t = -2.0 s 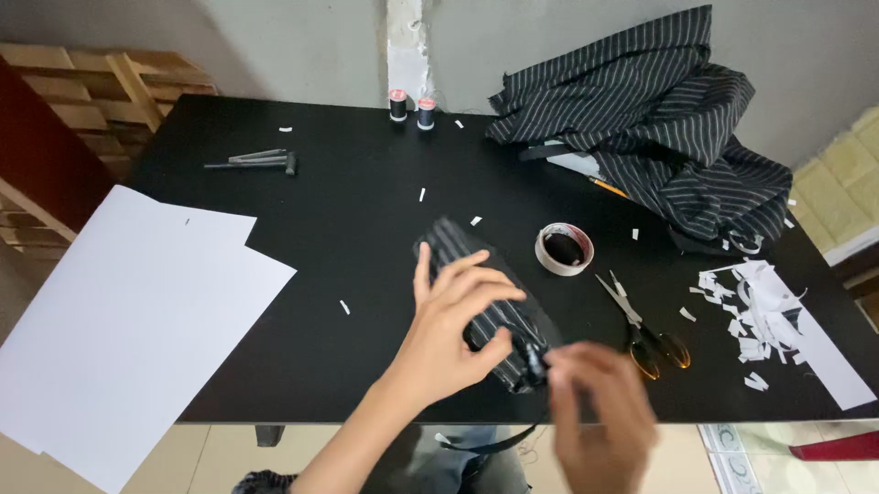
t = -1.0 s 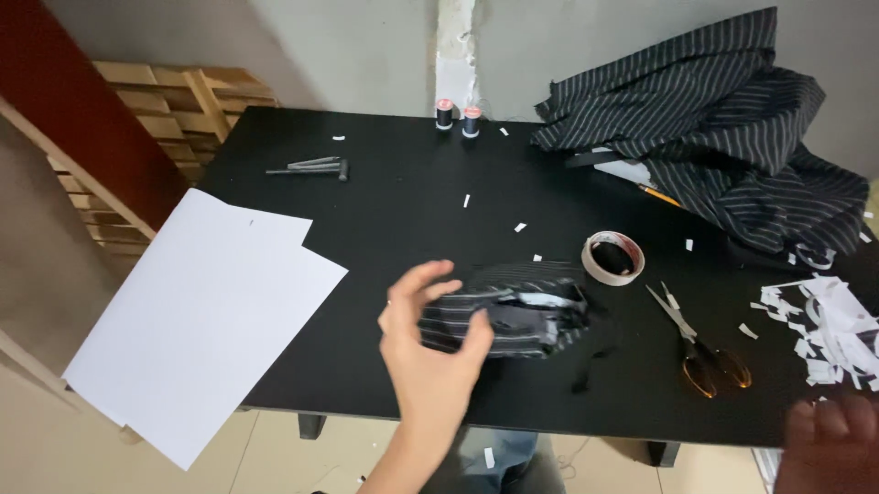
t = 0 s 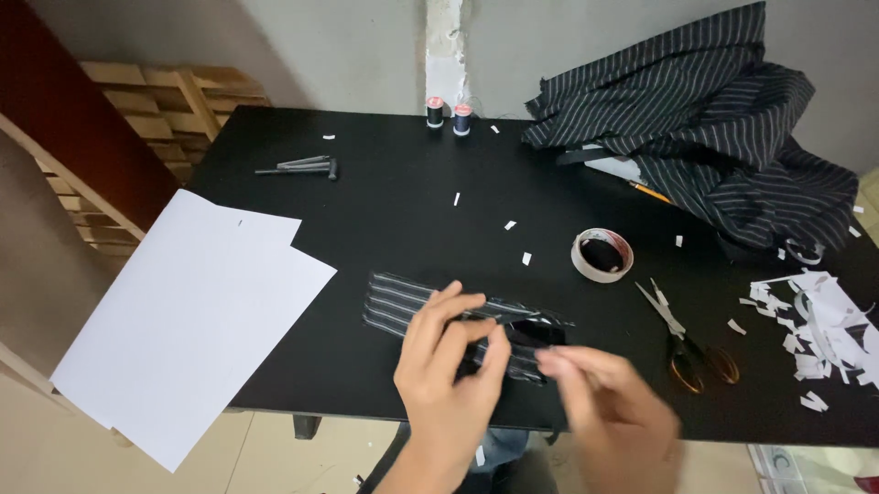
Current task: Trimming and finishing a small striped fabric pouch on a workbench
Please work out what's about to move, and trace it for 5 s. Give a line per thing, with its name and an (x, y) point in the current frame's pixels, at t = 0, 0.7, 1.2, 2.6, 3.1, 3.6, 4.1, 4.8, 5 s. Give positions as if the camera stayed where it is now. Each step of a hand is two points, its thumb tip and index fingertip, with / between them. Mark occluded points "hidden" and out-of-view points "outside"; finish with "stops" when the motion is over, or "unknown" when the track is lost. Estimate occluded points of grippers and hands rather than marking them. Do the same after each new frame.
small black striped fabric pouch: (460, 327) (469, 329) (476, 336) (450, 340) (455, 296) (385, 252) (450, 266) (496, 300) (510, 314)
left hand: (492, 322)/(492, 332) (510, 372)/(503, 294) (525, 391)/(526, 314) (498, 407)/(493, 290) (447, 302)/(467, 260) (448, 340)/(408, 311) (444, 316)/(438, 299) (458, 347)/(462, 327) (472, 363)/(474, 366)
right hand: (557, 358)/(553, 346) (533, 339)/(524, 346) (542, 357)/(536, 366) (545, 355)/(528, 341) (552, 317)/(528, 342) (743, 443)/outside (859, 439)/(834, 446) (707, 401)/(699, 389) (592, 386)/(582, 366)

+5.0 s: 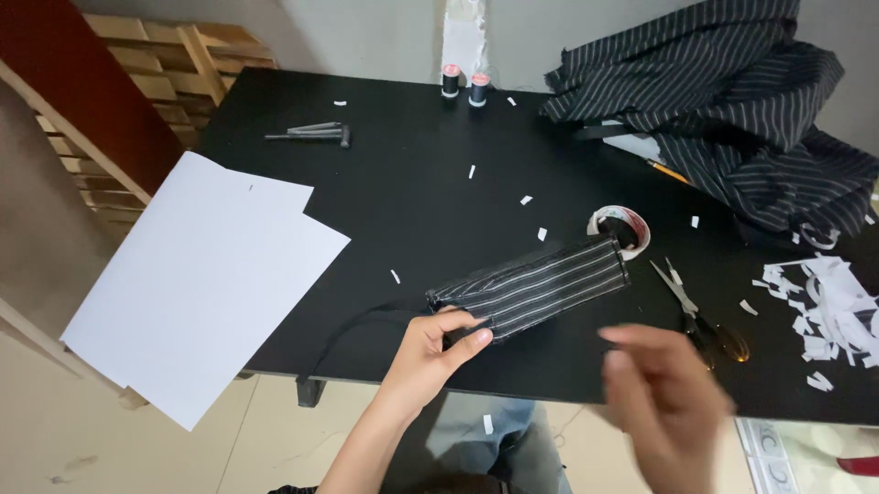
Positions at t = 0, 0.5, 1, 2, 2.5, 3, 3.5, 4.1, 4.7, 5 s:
small black striped fabric pouch: (530, 288) (533, 291) (532, 293) (530, 294) (511, 291) (496, 282) (491, 279) (495, 283) (474, 273) (471, 272)
sewing needle with thread: hidden (508, 333) (506, 337) (513, 355) (513, 356) (505, 342) (490, 331) (491, 336) (491, 325) (491, 320)
left hand: (490, 335)/(491, 338) (494, 337)/(492, 349) (493, 340)/(489, 354) (504, 356)/(502, 358) (506, 361)/(503, 361) (492, 341)/(487, 346) (482, 337)/(473, 346) (484, 339)/(476, 353) (480, 333)/(480, 340) (477, 332)/(470, 343)
right hand: (617, 358)/(607, 339) (521, 352)/(513, 346) (526, 359)/(513, 344) (526, 371)/(509, 368) (528, 367)/(520, 371) (519, 350)/(517, 358) (507, 338)/(496, 336) (509, 345)/(495, 338) (500, 335)/(498, 338) (500, 320)/(499, 327)

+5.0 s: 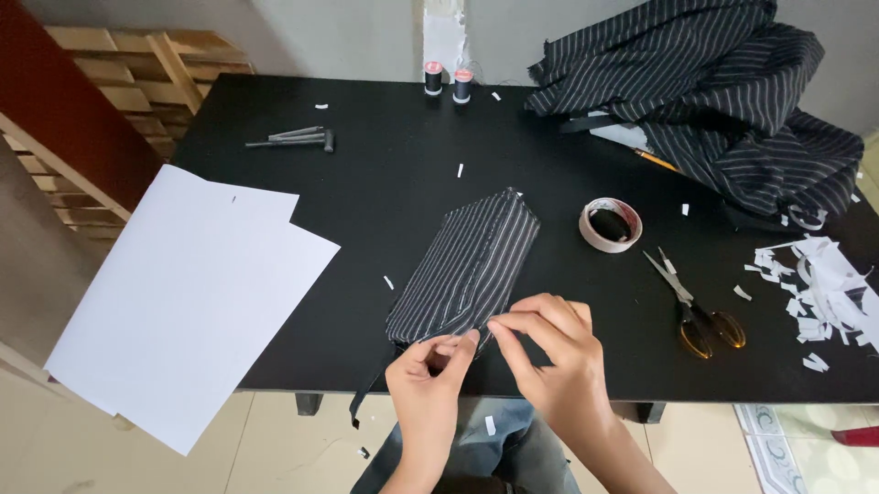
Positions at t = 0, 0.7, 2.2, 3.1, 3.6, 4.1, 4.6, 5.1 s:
small black striped fabric pouch: (464, 274) (468, 270) (450, 280) (486, 317) stops
sewing needle with thread: (488, 324) hidden hidden (545, 329) (544, 330) (545, 332) hidden hidden
left hand: (474, 335)/(468, 347) (481, 376)/(507, 327) (483, 327)/(448, 262) (534, 372)/(532, 291) (533, 376)/(536, 294) (530, 377)/(534, 298) (534, 371)/(541, 298) (532, 379)/(546, 299)
right hand: (496, 323)/(496, 331) (552, 305)/(572, 303) (800, 316)/(799, 319) (553, 330)/(548, 344) stops

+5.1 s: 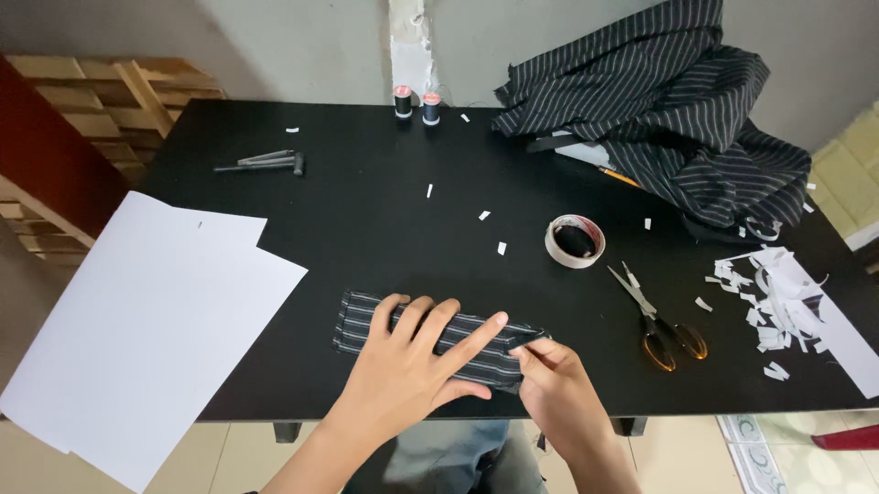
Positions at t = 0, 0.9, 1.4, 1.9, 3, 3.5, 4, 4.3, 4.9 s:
small black striped fabric pouch: (442, 340) (439, 312) (426, 269) (451, 285) (453, 289) (457, 293) (445, 290) (437, 290) (418, 309)
left hand: (491, 396)/(497, 316) (439, 345)/(477, 286) (416, 341)/(407, 339) (415, 335)/(417, 337) (431, 343)/(429, 346) (435, 350)/(434, 357) (445, 359)/(452, 364) (445, 355)/(447, 362) (479, 308)/(482, 263)
right hand: (514, 351)/(509, 362) (482, 322)/(482, 324) (452, 320)/(444, 322) (772, 397)/(763, 389) (461, 354)/(451, 349) (461, 364)/(455, 360) (468, 366)/(467, 365) (459, 357)/(461, 365) (496, 307)/(492, 311)

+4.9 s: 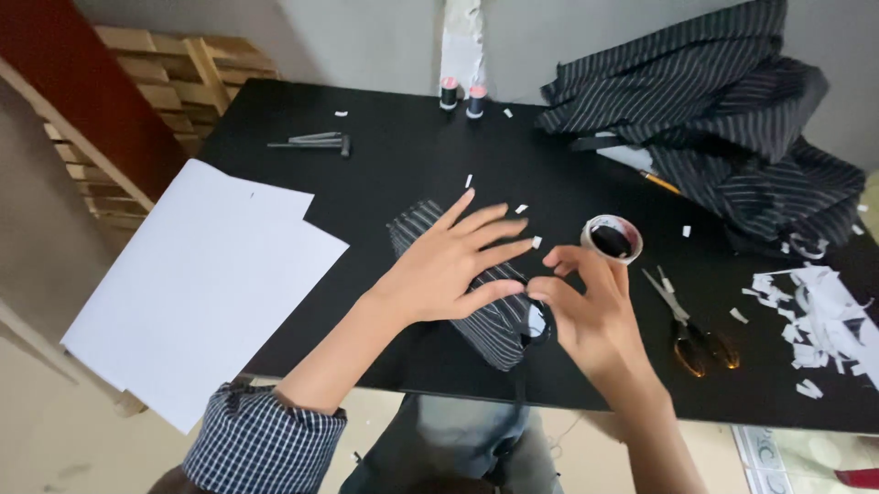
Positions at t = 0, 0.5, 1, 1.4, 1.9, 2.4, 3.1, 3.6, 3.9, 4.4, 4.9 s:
small black striped fabric pouch: (464, 285) (464, 278) (472, 275) (475, 276) (486, 297) (488, 315) (491, 317) (474, 316) (474, 312) (480, 296) (463, 279)
left hand: (525, 289)/(529, 247) (517, 300)/(500, 253) (518, 294)/(503, 256) (513, 331)/(504, 261) (514, 342)/(486, 270) (520, 373)/(509, 286) (513, 352)/(502, 337) (521, 354)/(517, 357) (533, 374)/(530, 372) (536, 364)/(523, 358) (497, 322)/(491, 315)
right hand: (540, 290)/(534, 294) (522, 316)/(505, 308) (573, 351)/(566, 349) (791, 403)/(791, 407) (740, 346)/(743, 336) (555, 349)/(547, 339) (528, 356)/(522, 355) (532, 366)/(526, 359) (539, 377)/(543, 384) (532, 369)/(553, 413) (509, 307)/(500, 295)

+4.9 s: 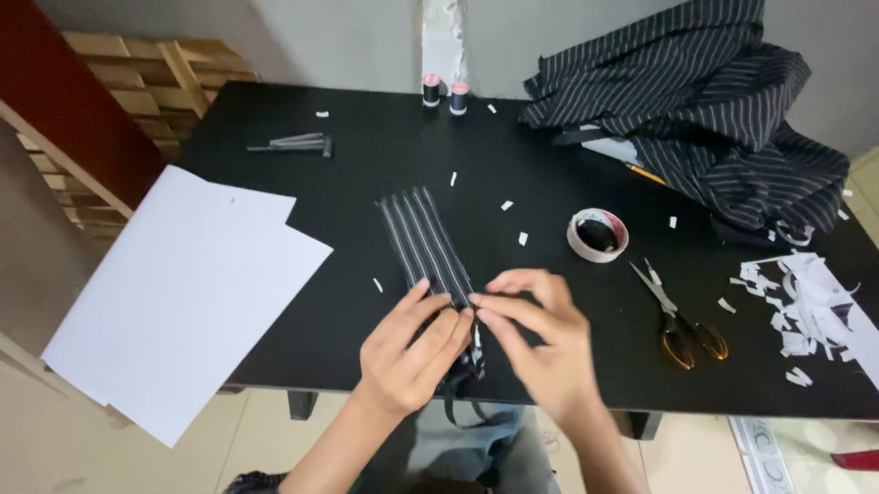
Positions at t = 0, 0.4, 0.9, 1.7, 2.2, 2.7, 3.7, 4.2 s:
small black striped fabric pouch: (437, 281) (444, 279) (455, 274) (454, 272) (455, 271) (462, 272) (456, 263) (459, 272)
left hand: (471, 325)/(466, 317) (470, 326)/(466, 316) (478, 319)/(476, 316) (477, 321)/(475, 314) (477, 320)/(478, 312) (488, 305)/(488, 302) (479, 284)/(477, 283) (479, 295)/(473, 298)
right hand: (486, 308)/(475, 296) (595, 306)/(572, 309) (675, 299)/(669, 290) (512, 306)/(496, 320) (514, 304)/(495, 319) (503, 295)/(507, 304) (508, 322)/(496, 314) (495, 316)/(489, 322)

